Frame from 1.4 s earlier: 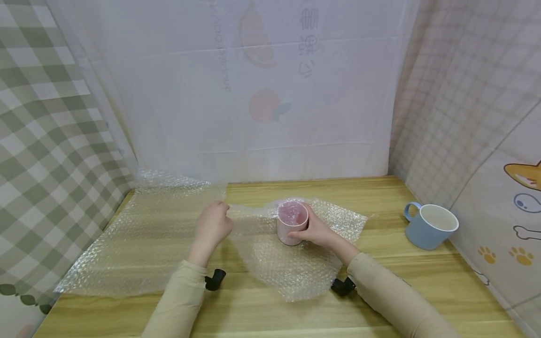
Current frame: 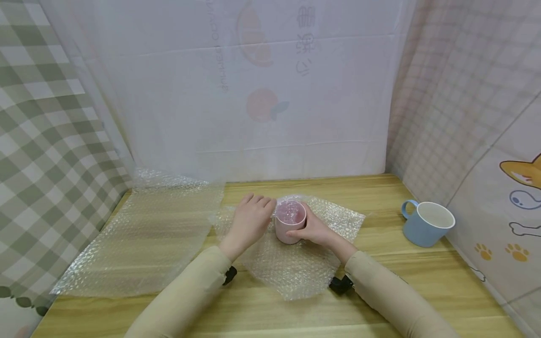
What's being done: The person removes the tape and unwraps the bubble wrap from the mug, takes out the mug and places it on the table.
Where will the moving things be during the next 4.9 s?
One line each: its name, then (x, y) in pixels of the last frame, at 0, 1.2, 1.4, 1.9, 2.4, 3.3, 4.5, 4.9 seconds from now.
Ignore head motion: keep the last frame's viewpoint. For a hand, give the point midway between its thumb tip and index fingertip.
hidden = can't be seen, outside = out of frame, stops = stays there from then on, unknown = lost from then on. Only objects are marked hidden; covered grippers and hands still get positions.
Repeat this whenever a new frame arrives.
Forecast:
pink mug: (290, 223) (290, 221) (289, 221) (290, 221) (290, 222) (292, 221) (307, 212) (329, 208)
clear bubble wrap sheet: (291, 247) (289, 242) (289, 240) (289, 238) (289, 239) (290, 238) (295, 239) (289, 235)
left hand: (276, 211) (252, 188) (253, 190) (253, 214) (253, 211) (268, 219) (274, 255) (271, 250)
right hand: (295, 219) (295, 220) (296, 220) (295, 220) (296, 219) (297, 219) (312, 211) (337, 207)

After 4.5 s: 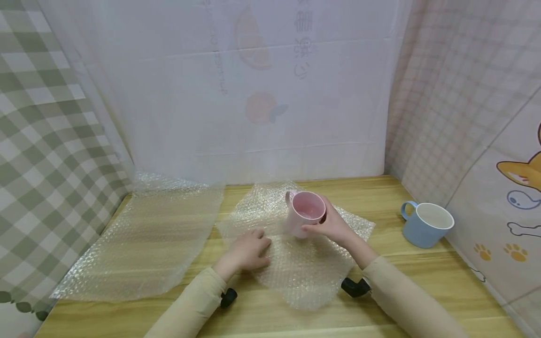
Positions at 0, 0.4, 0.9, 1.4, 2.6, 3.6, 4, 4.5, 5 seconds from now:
pink mug: (306, 214) (329, 210) (369, 210) (394, 217) (394, 228) stops
left hand: (273, 257) (271, 253) (267, 252) (266, 251) (266, 253) (266, 253) (263, 246) (241, 241) (226, 247)
right hand: (312, 213) (336, 208) (376, 208) (400, 217) (400, 227) (412, 219) (409, 215) (378, 213) (351, 208)

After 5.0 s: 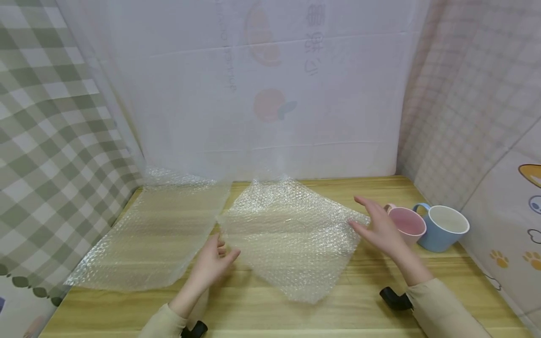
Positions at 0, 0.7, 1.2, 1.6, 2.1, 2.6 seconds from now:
clear bubble wrap sheet: (293, 235) (293, 234) (293, 238) (281, 235) (256, 214) (218, 203)
left hand: (233, 244) (254, 256) (251, 245) (236, 230) (200, 200) (167, 181)
right hand: (358, 211) (352, 211) (353, 219) (341, 233) (320, 237) (284, 242)

